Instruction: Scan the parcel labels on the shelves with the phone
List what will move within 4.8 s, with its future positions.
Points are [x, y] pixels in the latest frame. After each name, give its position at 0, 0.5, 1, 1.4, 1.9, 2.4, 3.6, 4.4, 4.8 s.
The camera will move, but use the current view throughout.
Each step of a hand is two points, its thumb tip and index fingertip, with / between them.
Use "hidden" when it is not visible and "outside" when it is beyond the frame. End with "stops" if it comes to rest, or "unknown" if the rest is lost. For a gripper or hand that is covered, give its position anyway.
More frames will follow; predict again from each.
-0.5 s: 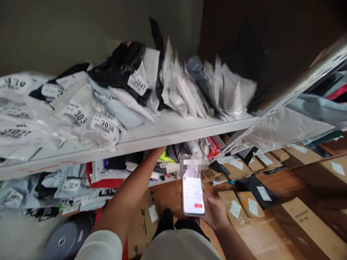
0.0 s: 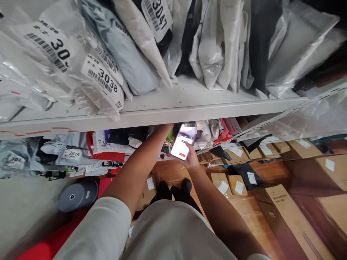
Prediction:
smartphone: [183, 142] [188, 136] [189, 139] [191, 144] [183, 137] [182, 139] [205, 142] [212, 146] [222, 149]
neon green mailer bag: [170, 136] [164, 131] [167, 134] [163, 134] [158, 137] [158, 138] [165, 138] [169, 132] [171, 129]
left hand: [177, 120]/[175, 120] [172, 117]/[170, 117] [165, 125]/[162, 131] [165, 125]/[162, 131] [164, 126]/[157, 132] [162, 126]/[157, 133] [169, 128]/[167, 126] unknown
right hand: [183, 141]/[179, 138] [188, 133]/[184, 133] [187, 136]/[183, 136] [198, 140]/[185, 137] [190, 124]/[181, 125] [191, 123]/[178, 125] [214, 159]/[200, 135] [223, 164]/[204, 134] [234, 171]/[214, 138]

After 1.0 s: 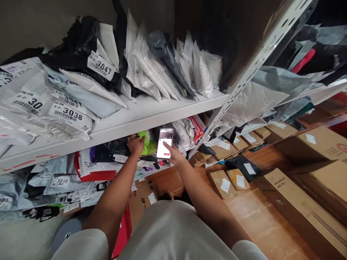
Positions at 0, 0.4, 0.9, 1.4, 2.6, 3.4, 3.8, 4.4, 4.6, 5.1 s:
smartphone: [165, 143] [162, 146] [156, 142] [157, 144] [166, 142] [172, 144] [179, 145] [199, 149] [208, 149] [209, 150]
neon green mailer bag: [147, 143] [143, 144] [139, 147] [140, 148] [146, 147] [149, 141] [150, 138] [143, 142] [140, 143] [143, 141]
right hand: [162, 141]/[159, 142] [164, 142]/[158, 142] [159, 130]/[154, 133] [159, 130]/[152, 133] [173, 154]/[164, 137] [180, 156]/[167, 136] [187, 159]/[174, 137] [210, 164]/[196, 140] [217, 163]/[203, 141] [218, 166]/[207, 142]

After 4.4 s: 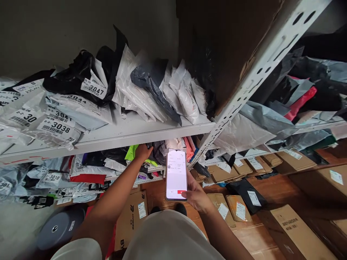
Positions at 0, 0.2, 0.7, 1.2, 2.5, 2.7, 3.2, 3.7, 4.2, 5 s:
smartphone: [176, 174] [185, 176] [186, 177] [169, 172] [149, 159] [149, 159] [148, 161] [148, 161] [149, 161] [174, 174]
neon green mailer bag: [134, 152] [132, 153] [135, 152] hidden hidden hidden hidden hidden hidden [151, 163]
dark gray mailer bag: [159, 152] [159, 152] [159, 152] [159, 152] [136, 160] [136, 160] [135, 160] [135, 160] [135, 160] [139, 157]
right hand: [180, 194]/[177, 164] [188, 194]/[185, 165] [189, 198]/[187, 167] [172, 180]/[170, 164] [153, 153]/[149, 150] [146, 169]/[150, 151] [147, 173]/[148, 155] [147, 172]/[149, 155] [148, 172]/[149, 154] [174, 189]/[174, 165]

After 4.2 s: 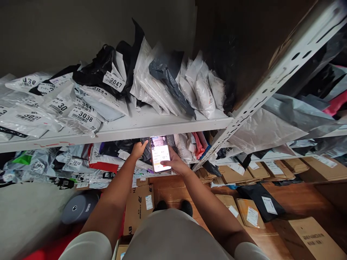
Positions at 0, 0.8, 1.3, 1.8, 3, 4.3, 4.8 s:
smartphone: [160, 153] [185, 168] [187, 171] [187, 171] [186, 171] [175, 153] [191, 161]
right hand: [159, 164]/[161, 147] [185, 182]/[184, 160] [188, 185]/[186, 161] [188, 184]/[187, 161] [186, 185]/[186, 161] [171, 151]/[171, 147] [187, 160]/[188, 155]

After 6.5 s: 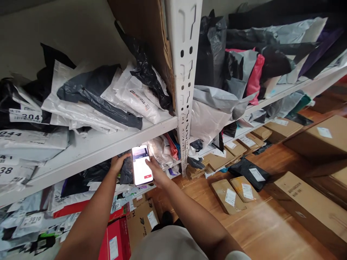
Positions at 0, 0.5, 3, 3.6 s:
smartphone: [142, 165] [145, 160] [171, 189] [165, 157]
dark gray mailer bag: [127, 170] [129, 169] [140, 159] [136, 162]
left hand: [130, 153]/[126, 151] [129, 153]/[126, 150] [149, 134]/[147, 130] [147, 140]/[144, 136]
right hand: [144, 159]/[146, 160] [151, 151]/[147, 152] [182, 202]/[172, 179] [158, 162]/[162, 150]

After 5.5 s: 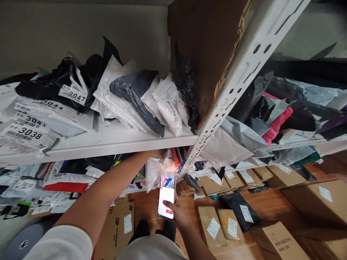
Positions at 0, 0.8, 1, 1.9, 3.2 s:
smartphone: [166, 195] [158, 189] [156, 188] [163, 165] hidden
white plastic mailer bag: hidden [157, 171] [157, 169] [150, 177] [154, 172]

